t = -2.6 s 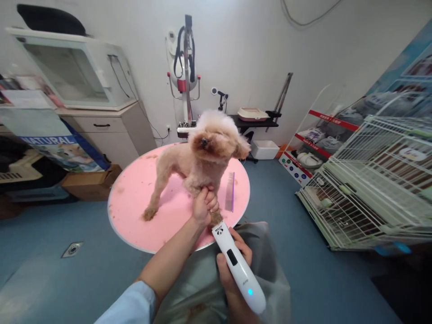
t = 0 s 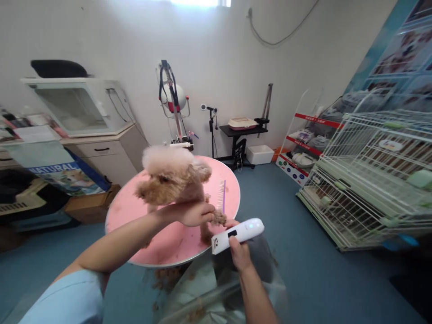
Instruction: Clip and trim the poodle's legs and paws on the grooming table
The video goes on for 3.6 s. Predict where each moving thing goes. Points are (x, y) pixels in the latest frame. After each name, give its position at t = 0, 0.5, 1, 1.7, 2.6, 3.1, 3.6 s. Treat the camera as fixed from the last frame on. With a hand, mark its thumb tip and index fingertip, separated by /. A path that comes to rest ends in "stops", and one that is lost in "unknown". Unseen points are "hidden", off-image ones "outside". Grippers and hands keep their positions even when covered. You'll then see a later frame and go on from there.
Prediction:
white and black electric clipper: (238, 235) (250, 235) (247, 228) (247, 222) (242, 223) (247, 225) (258, 224)
left hand: (214, 216)/(209, 221) (223, 212)/(215, 216) (222, 204)/(218, 213) (226, 203)/(217, 211) (225, 203)/(221, 211) (224, 206)/(218, 213) (222, 214)/(222, 216)
right hand: (229, 239)/(226, 228) (250, 230)/(247, 225) (247, 226)/(244, 220) (247, 219)/(242, 214) (244, 220)/(237, 214) (247, 223)/(245, 217) (258, 219)/(253, 215)

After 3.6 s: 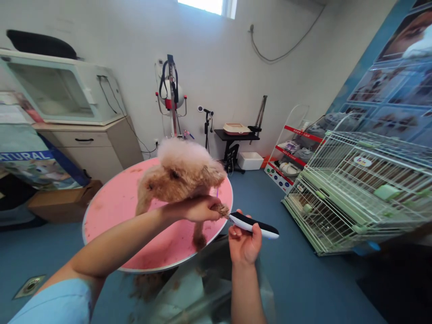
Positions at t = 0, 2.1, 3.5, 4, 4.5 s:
white and black electric clipper: (254, 226) (256, 223) (258, 236) (252, 237) (259, 235)
right hand: (254, 221)/(248, 217) (252, 221)/(250, 218) (248, 230)/(249, 222) (244, 231)/(244, 221) (255, 228)/(253, 221)

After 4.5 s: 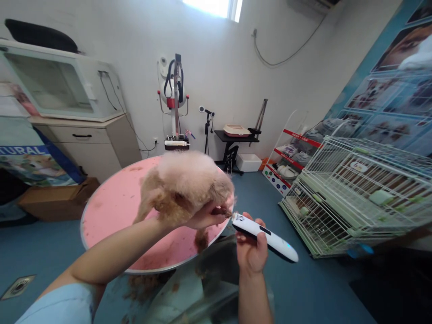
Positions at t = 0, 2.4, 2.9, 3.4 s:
white and black electric clipper: (265, 237) (270, 237) (217, 250) (263, 239)
right hand: (261, 230)/(257, 222) (257, 230)/(259, 226) (216, 260)/(219, 252) (255, 236)/(257, 229)

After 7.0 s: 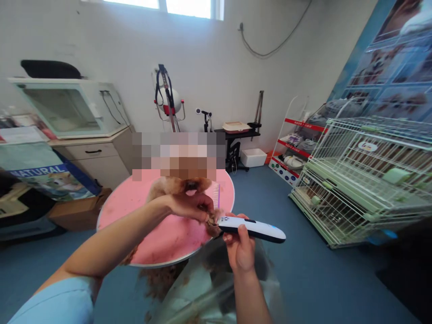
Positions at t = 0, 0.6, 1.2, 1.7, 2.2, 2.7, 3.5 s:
white and black electric clipper: (252, 229) (250, 227) (237, 247) (253, 224) (249, 225) (248, 221) (252, 238)
right hand: (241, 223)/(239, 217) (236, 220)/(237, 214) (224, 234)/(234, 218) (242, 218)/(241, 212) (237, 224)/(240, 218) (245, 219)/(240, 212) (240, 236)/(244, 227)

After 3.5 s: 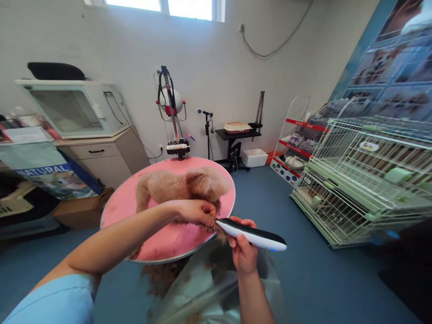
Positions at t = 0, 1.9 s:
white and black electric clipper: (252, 235) (241, 260)
apricot poodle: (182, 187) (177, 177)
left hand: (218, 228)/(210, 222) (213, 208)/(211, 208)
right hand: (240, 232)/(244, 225) (240, 248)/(238, 253)

